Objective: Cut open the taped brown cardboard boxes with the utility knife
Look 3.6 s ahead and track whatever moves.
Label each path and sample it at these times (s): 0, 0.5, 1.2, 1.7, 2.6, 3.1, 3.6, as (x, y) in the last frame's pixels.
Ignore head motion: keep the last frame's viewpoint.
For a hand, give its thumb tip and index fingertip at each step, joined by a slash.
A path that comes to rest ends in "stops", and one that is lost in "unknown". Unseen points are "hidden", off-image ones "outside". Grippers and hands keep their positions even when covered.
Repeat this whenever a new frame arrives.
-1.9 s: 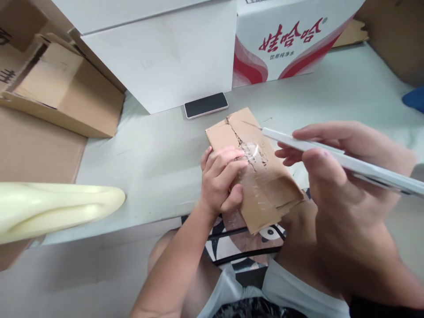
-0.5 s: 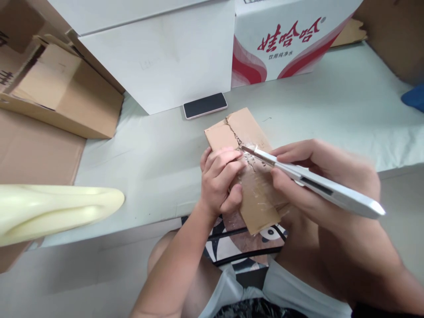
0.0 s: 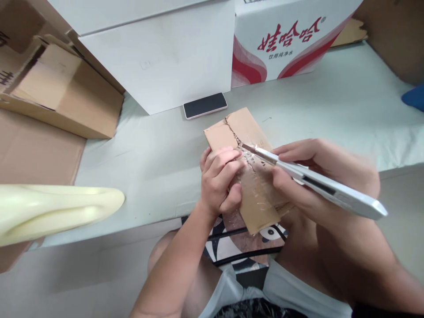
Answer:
white utility knife: (313, 180) (298, 178) (311, 183) (312, 182) (324, 188) (354, 194) (382, 155)
left hand: (239, 185)/(247, 167) (240, 185)/(247, 167) (241, 185)/(248, 168) (239, 185)/(247, 167) (242, 185)/(249, 169) (241, 184)/(248, 167) (232, 178)/(240, 162)
right hand: (274, 171)/(280, 171) (269, 170)/(271, 172) (275, 172)/(277, 174) (276, 174)/(276, 177) (281, 180)/(283, 187) (300, 189)/(297, 185) (318, 198)/(317, 182)

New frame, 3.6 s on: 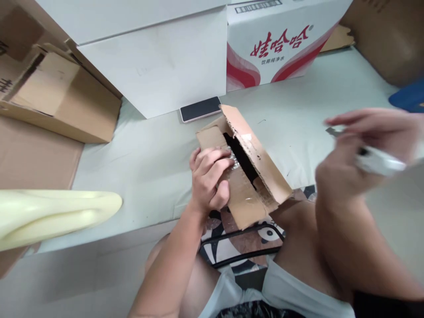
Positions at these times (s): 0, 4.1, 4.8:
white utility knife: (368, 155) hidden (275, 153)
small taped brown cardboard box: (242, 168) (242, 182) (208, 140)
left hand: (226, 180)/(234, 164) (195, 160)/(198, 151) (178, 147)/(174, 142)

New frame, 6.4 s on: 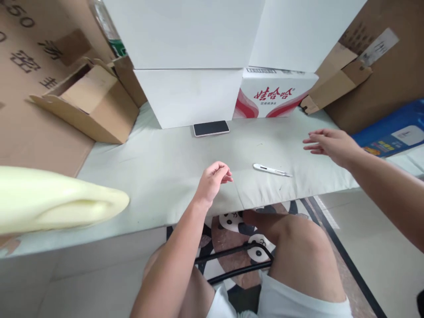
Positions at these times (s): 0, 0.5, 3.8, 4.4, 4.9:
white utility knife: (271, 170) (271, 170) (271, 170) (266, 168) (286, 151)
taped brown cardboard box: (89, 104) (89, 104) (231, 160) (217, 158) (236, 162)
left hand: (230, 168)/(228, 174) (149, 158)/(153, 172) (214, 162)/(213, 167) (214, 163)/(224, 160) (231, 175)/(242, 164)
right hand: (306, 136)/(308, 137) (157, 142)/(152, 141) (272, 178)/(253, 164) (269, 171)/(264, 165) (277, 157)/(280, 154)

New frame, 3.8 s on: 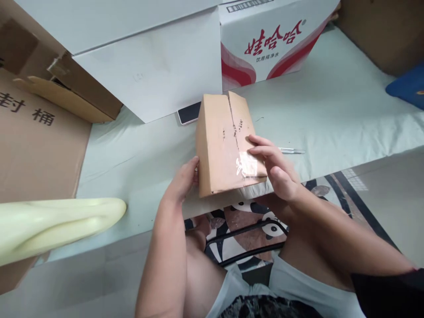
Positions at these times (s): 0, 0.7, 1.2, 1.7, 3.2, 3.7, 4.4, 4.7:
white utility knife: (286, 150) (270, 149) (291, 125) (307, 162) (312, 184) (312, 177) (318, 171) (318, 169)
taped brown cardboard box: (229, 144) (213, 145) (231, 147) (234, 143) stops
left hand: (201, 155)/(204, 159) (193, 161)/(208, 153) (215, 173)/(229, 157) (217, 174)/(230, 157) (219, 175)/(232, 158) stops
right hand: (269, 170)/(245, 153) (273, 152)/(268, 144) (279, 136)/(284, 131) (260, 158)/(266, 154) (254, 172)/(251, 170) (261, 175)/(256, 178) (271, 175)/(262, 181) (272, 173)/(264, 179)

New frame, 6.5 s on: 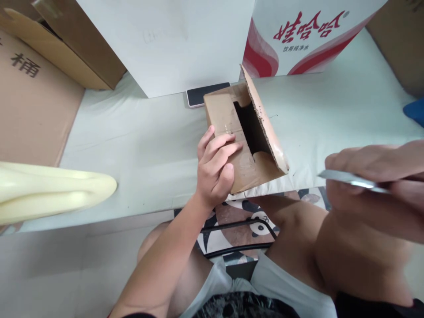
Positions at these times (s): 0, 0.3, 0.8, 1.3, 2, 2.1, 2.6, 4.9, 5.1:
white utility knife: (371, 184) (353, 149) (278, 141) (271, 139) (279, 143) stops
taped brown cardboard box: (244, 137) (243, 138) (213, 115) (207, 110) (225, 123) (226, 120) (217, 117) (234, 158) (237, 163)
left hand: (228, 163)/(243, 148) (227, 165)/(243, 148) (196, 140)/(200, 124) (204, 155)/(198, 126) (211, 153)/(202, 124) (213, 150)/(199, 122) (216, 149)/(201, 137) (188, 130)/(194, 133) (191, 132)/(194, 135)
right hand: (358, 166)/(354, 185) (320, 139)/(325, 131) (281, 150)/(279, 139) (266, 145)/(261, 144) (251, 153)/(256, 139) (254, 148)/(265, 137) (281, 130)/(284, 129) (288, 132)/(271, 143) (283, 139)/(272, 147)

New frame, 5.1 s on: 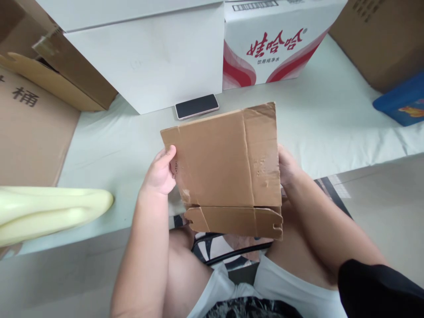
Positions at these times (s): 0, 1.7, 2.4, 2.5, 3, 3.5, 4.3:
taped brown cardboard box: (225, 168) (220, 135) (351, 23) (376, 1) (317, 58) stops
brown cardboard box with open flaps: (70, 78) (70, 78) (70, 78) (70, 78) (70, 78) (70, 78) (73, 103)
left hand: (178, 144)/(183, 145) (156, 142)/(162, 139) (180, 147)/(180, 151) (179, 146)/(178, 150) (156, 153)/(156, 159) (106, 160)/(108, 170) (21, 182)/(30, 198)
right hand: (260, 143)/(254, 150) (262, 149)/(264, 154) unknown

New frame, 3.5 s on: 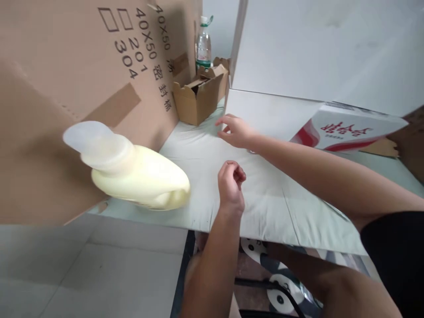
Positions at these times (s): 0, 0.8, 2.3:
brown cardboard box with open flaps: (197, 95) (199, 116) (295, 207)
left hand: (236, 164)/(234, 171) (233, 164)/(235, 176) (251, 178)/(258, 167)
right hand: (220, 133)/(213, 128) (210, 129)/(204, 127) (352, 235)/(357, 236)

